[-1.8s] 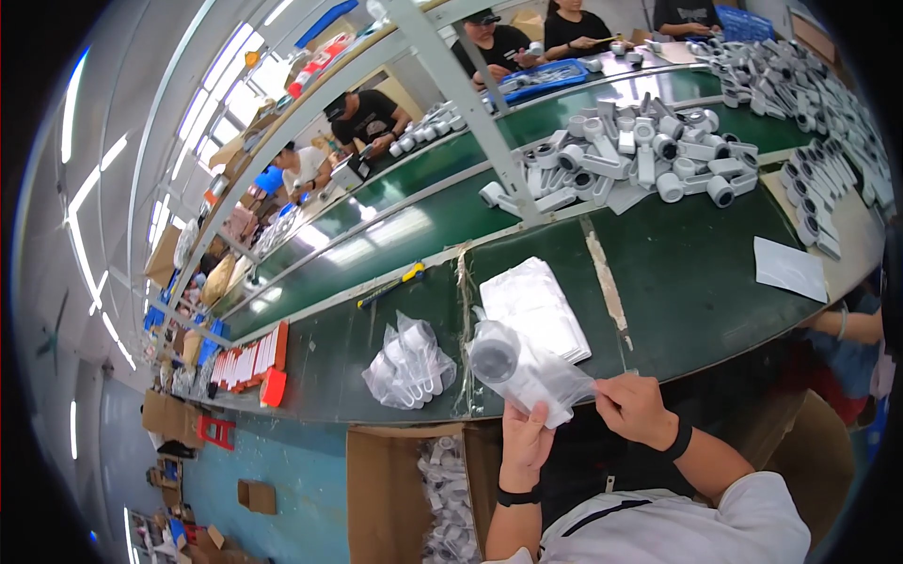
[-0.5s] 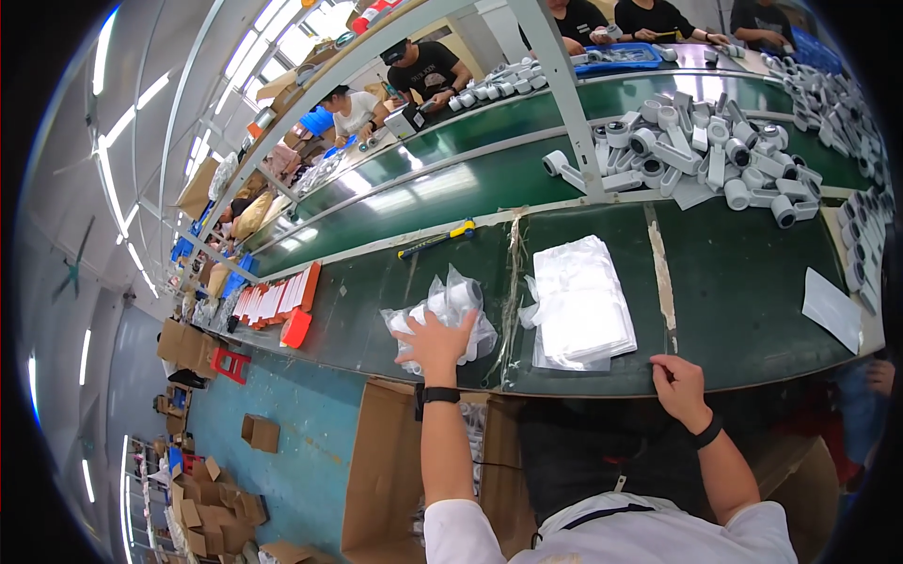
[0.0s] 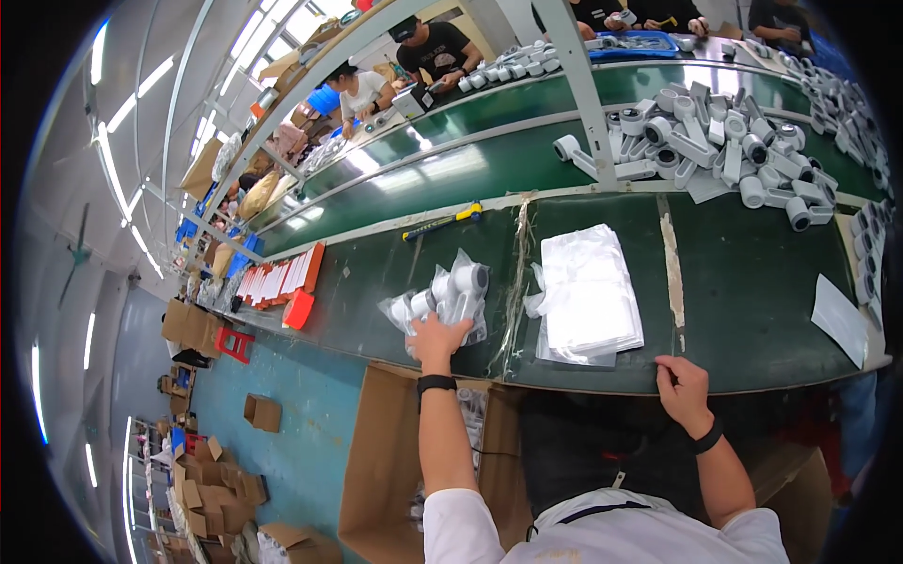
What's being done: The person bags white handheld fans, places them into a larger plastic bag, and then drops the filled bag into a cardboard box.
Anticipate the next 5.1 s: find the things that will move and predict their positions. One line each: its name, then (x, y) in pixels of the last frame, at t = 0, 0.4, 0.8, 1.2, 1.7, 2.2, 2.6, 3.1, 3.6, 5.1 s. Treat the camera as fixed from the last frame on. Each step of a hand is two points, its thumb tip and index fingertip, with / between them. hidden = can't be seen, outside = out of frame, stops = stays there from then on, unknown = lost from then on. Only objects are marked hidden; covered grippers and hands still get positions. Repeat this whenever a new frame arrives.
white handheld fan in clear bag: (404, 319) (409, 317) (409, 319) (330, 394) (380, 529) hidden hidden hidden hidden hidden
bunch of bagged white fans: (444, 299) (443, 302) (435, 311) (362, 381) (404, 518) (479, 519) hidden hidden hidden hidden
left hand: (470, 324)/(432, 316) (472, 317)/(444, 316) (468, 321)/(448, 322) (408, 404)/(378, 402) (431, 531)/(410, 534) (500, 541)/(485, 532) (439, 484)/(438, 481) (565, 362)/(561, 344) (573, 359)/(569, 344) (596, 320)/(596, 314)
right hand: (663, 366)/(660, 360) (672, 358)/(670, 350) (681, 347)/(679, 338) (684, 347)/(683, 338) (695, 334)/(694, 324) (695, 333)/(695, 322) (681, 348)/(679, 340) (684, 374)/(684, 361) (769, 282)/(774, 270) (627, 335)/(648, 306)

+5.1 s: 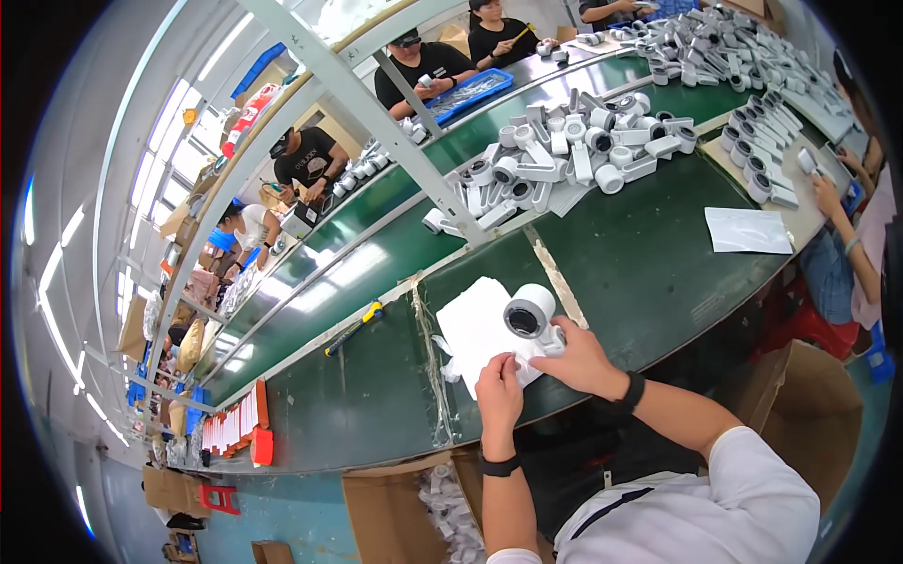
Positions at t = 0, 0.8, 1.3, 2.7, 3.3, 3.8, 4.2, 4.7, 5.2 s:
white handheld fan: (536, 319) (534, 303) (560, 290) (523, 347) (378, 409) (386, 412) stops
white handheld fan: (621, 175) (621, 175) (621, 175) (621, 175) (621, 175) (617, 177) (608, 191) (572, 307) (574, 319)
clear plastic bag: (514, 364) (513, 364) (527, 372) (527, 353) (383, 410) stops
clear plastic bag: hidden hidden hidden hidden (540, 389) (540, 389) (551, 386) (534, 372) (542, 366)
left hand: (510, 359)/(509, 354) (484, 352)/(486, 348) (482, 354)/(478, 345) (541, 382)/(529, 363) (401, 422)/(384, 425) (520, 408)/(503, 396) (553, 405)/(549, 397) (528, 382)/(525, 373) (515, 373)/(514, 360)
right hand: (538, 360)/(549, 327) (539, 339)/(543, 307) (564, 332)/(574, 296) (537, 364)/(536, 325) (576, 321)/(573, 312) (634, 185)/(627, 162) (625, 202)/(624, 190) (567, 361)/(571, 317) (566, 361)/(571, 331)

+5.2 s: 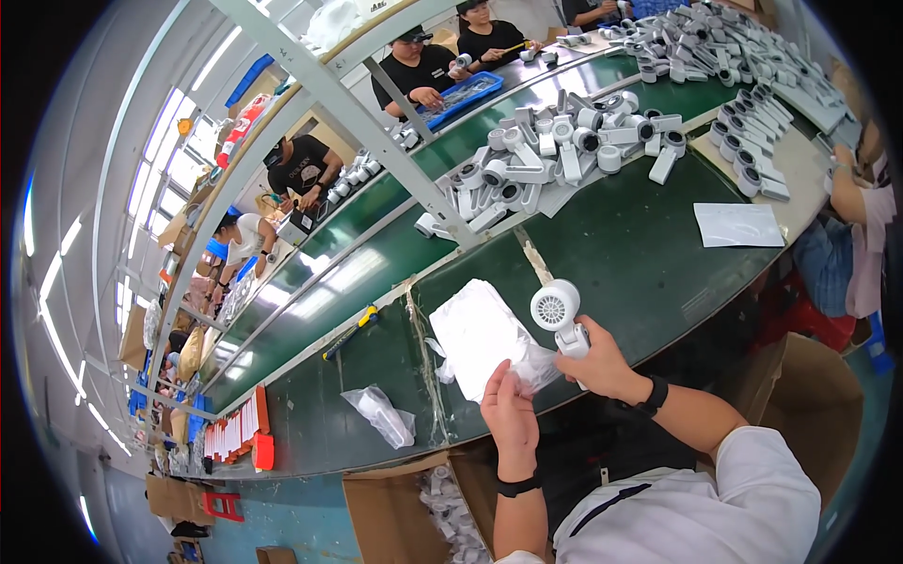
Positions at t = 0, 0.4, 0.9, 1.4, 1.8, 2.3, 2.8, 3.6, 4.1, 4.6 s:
white handheld fan: (562, 317) (585, 401) (547, 357) (545, 348) (477, 385) (350, 438) (371, 415) stops
clear plastic bag: (533, 365) (548, 360) (538, 346) (546, 353) (503, 385) (350, 438) (371, 415) hidden hidden hidden
left hand: (506, 372)/(506, 359) (524, 359)/(531, 357) (539, 368)/(536, 363) (547, 385)/(534, 364) (504, 405)/(496, 381) (371, 448)/(356, 453) (407, 404)/(391, 403) (470, 402)/(450, 389) stops
right hand: (556, 360)/(561, 330) (611, 414)/(582, 349) (563, 387)/(565, 346) (555, 360)/(558, 320) (563, 365)/(558, 358) (565, 365)/(565, 362) (563, 363)/(562, 361) (534, 184)/(533, 174) (506, 199)/(512, 186) (502, 208)/(512, 200)

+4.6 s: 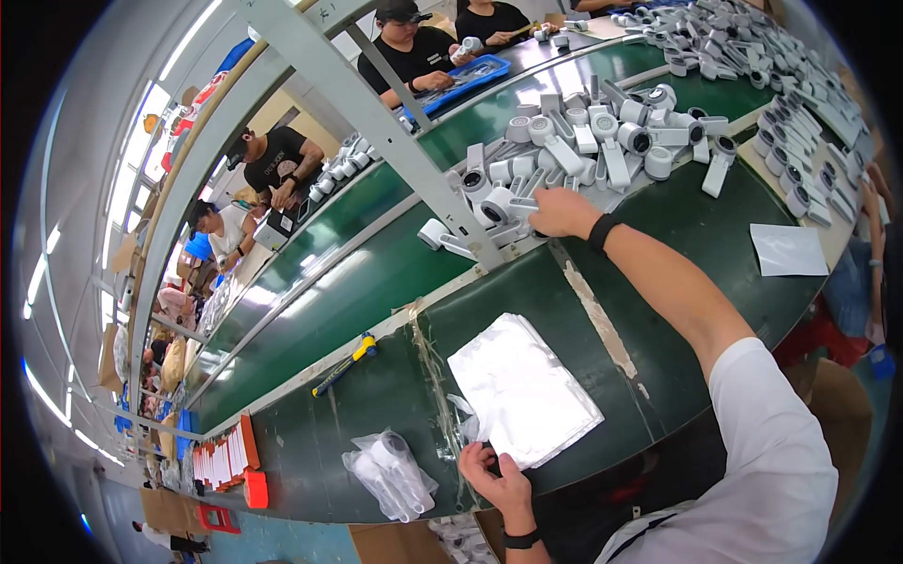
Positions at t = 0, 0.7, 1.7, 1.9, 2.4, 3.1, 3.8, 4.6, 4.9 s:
white handheld fan: (509, 207) (651, 354) (633, 387) (608, 380) (638, 355) (625, 450) (629, 435) (610, 399) (571, 422)
clear plastic bag: hidden hidden (593, 444) (590, 428) (603, 427) (596, 415) (588, 382) (609, 385) (574, 415)
left hand: (501, 456)/(478, 444) (548, 423)/(534, 418) (576, 430)/(577, 428) (564, 432)/(567, 428) (596, 426)/(592, 420) (579, 424)/(581, 418) (587, 417)/(588, 410) (607, 447)/(578, 429) (609, 445)/(597, 421)
right hand: (532, 215)/(541, 206) (655, 415)/(642, 376) (619, 454)/(626, 411) (607, 434)/(613, 398) (642, 410)/(649, 382) (663, 462)/(627, 424) (662, 454)/(631, 412) (635, 411)/(623, 377) (629, 430)/(613, 414)

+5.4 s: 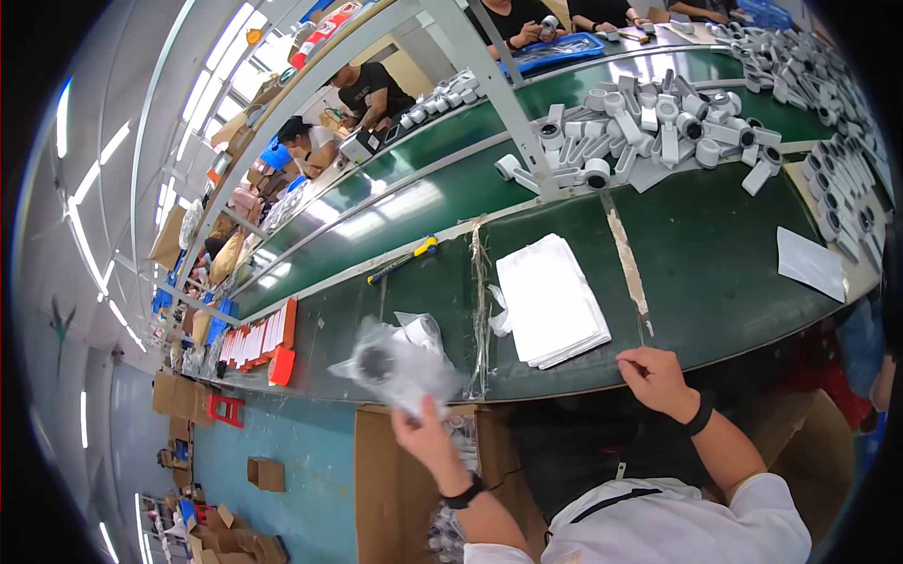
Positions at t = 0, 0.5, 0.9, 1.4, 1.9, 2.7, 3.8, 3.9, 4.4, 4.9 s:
white handheld fan: (586, 175) (586, 175) (586, 175) (596, 175) (603, 167) (682, 321) (648, 386) (637, 386) (637, 354) (652, 310)
clear plastic bag: hidden hidden hidden hidden hidden (565, 325) (616, 336) (615, 333) (611, 314) (649, 306)
left hand: (425, 396)/(409, 391) (399, 375)/(385, 377) (490, 344)/(494, 347) (492, 352)/(496, 356) (489, 348)/(492, 351) (565, 323)/(560, 322) (595, 328)/(596, 329) (600, 329)/(603, 331) (617, 338)/(613, 337) (652, 365)/(645, 360)
right hand: (624, 366)/(621, 360) (627, 355)/(626, 352) (619, 230)/(619, 220) (567, 181)/(566, 174) (614, 173)/(608, 168) (673, 375)/(671, 337) (667, 403)/(661, 347) (662, 405)/(658, 329) (637, 369)/(631, 337) (662, 333)/(657, 313)

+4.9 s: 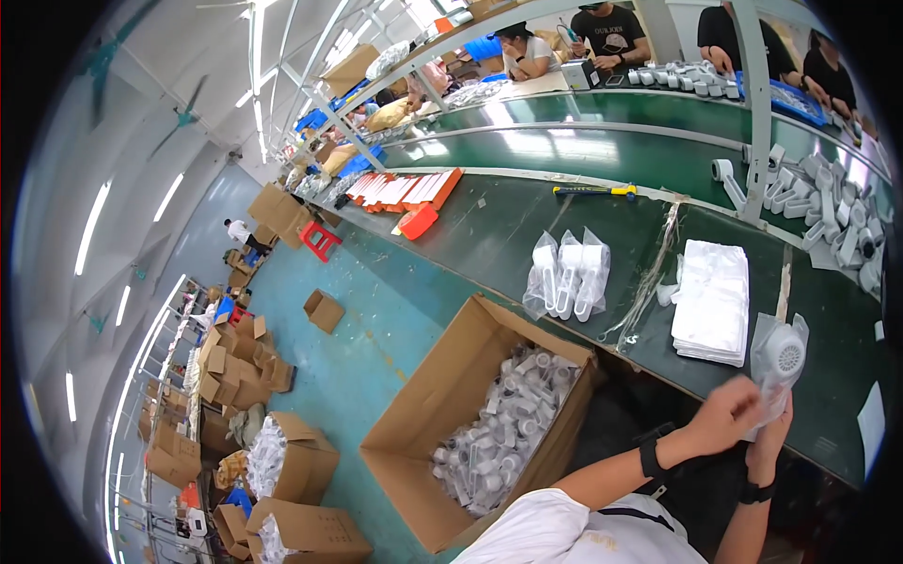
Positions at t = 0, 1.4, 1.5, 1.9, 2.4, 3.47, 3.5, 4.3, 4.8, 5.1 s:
white handheld fan: (591, 275) (591, 275) (591, 275) (591, 275) (596, 272) (582, 273) (578, 274) (498, 435) hidden hidden
white handheld fan: (569, 275) (569, 275) (569, 275) (569, 275) (573, 266) (559, 265) (555, 266) (485, 432) hidden hidden
white handheld fan: (545, 275) (545, 275) (545, 275) (545, 275) (548, 264) (535, 262) (530, 262) (470, 431) hidden hidden
white handheld fan: (777, 367) (504, 302) (515, 292) (512, 269) (527, 263) (514, 269) (509, 269) (454, 431) hidden hidden
clear plastic bag: (777, 361) (501, 304) (512, 294) (510, 270) hidden hidden hidden hidden hidden hidden
left hand: (757, 409)/(754, 402) (511, 327)/(503, 321) (521, 315)/(509, 310) (513, 287)/(494, 283) (593, 295)/(551, 278) (570, 295)/(553, 294) (566, 297)/(551, 294) (492, 453)/(476, 448) (456, 407)/(449, 403) (479, 338)/(471, 329)
right hand: (770, 392)/(773, 374) (744, 390)/(740, 390) (745, 391)/(741, 392) (744, 394)/(741, 395) (742, 394)/(741, 395) (759, 388)/(757, 387) (760, 387)/(758, 387) (775, 387)/(775, 392) (770, 382)/(771, 386) (770, 375)/(768, 374)

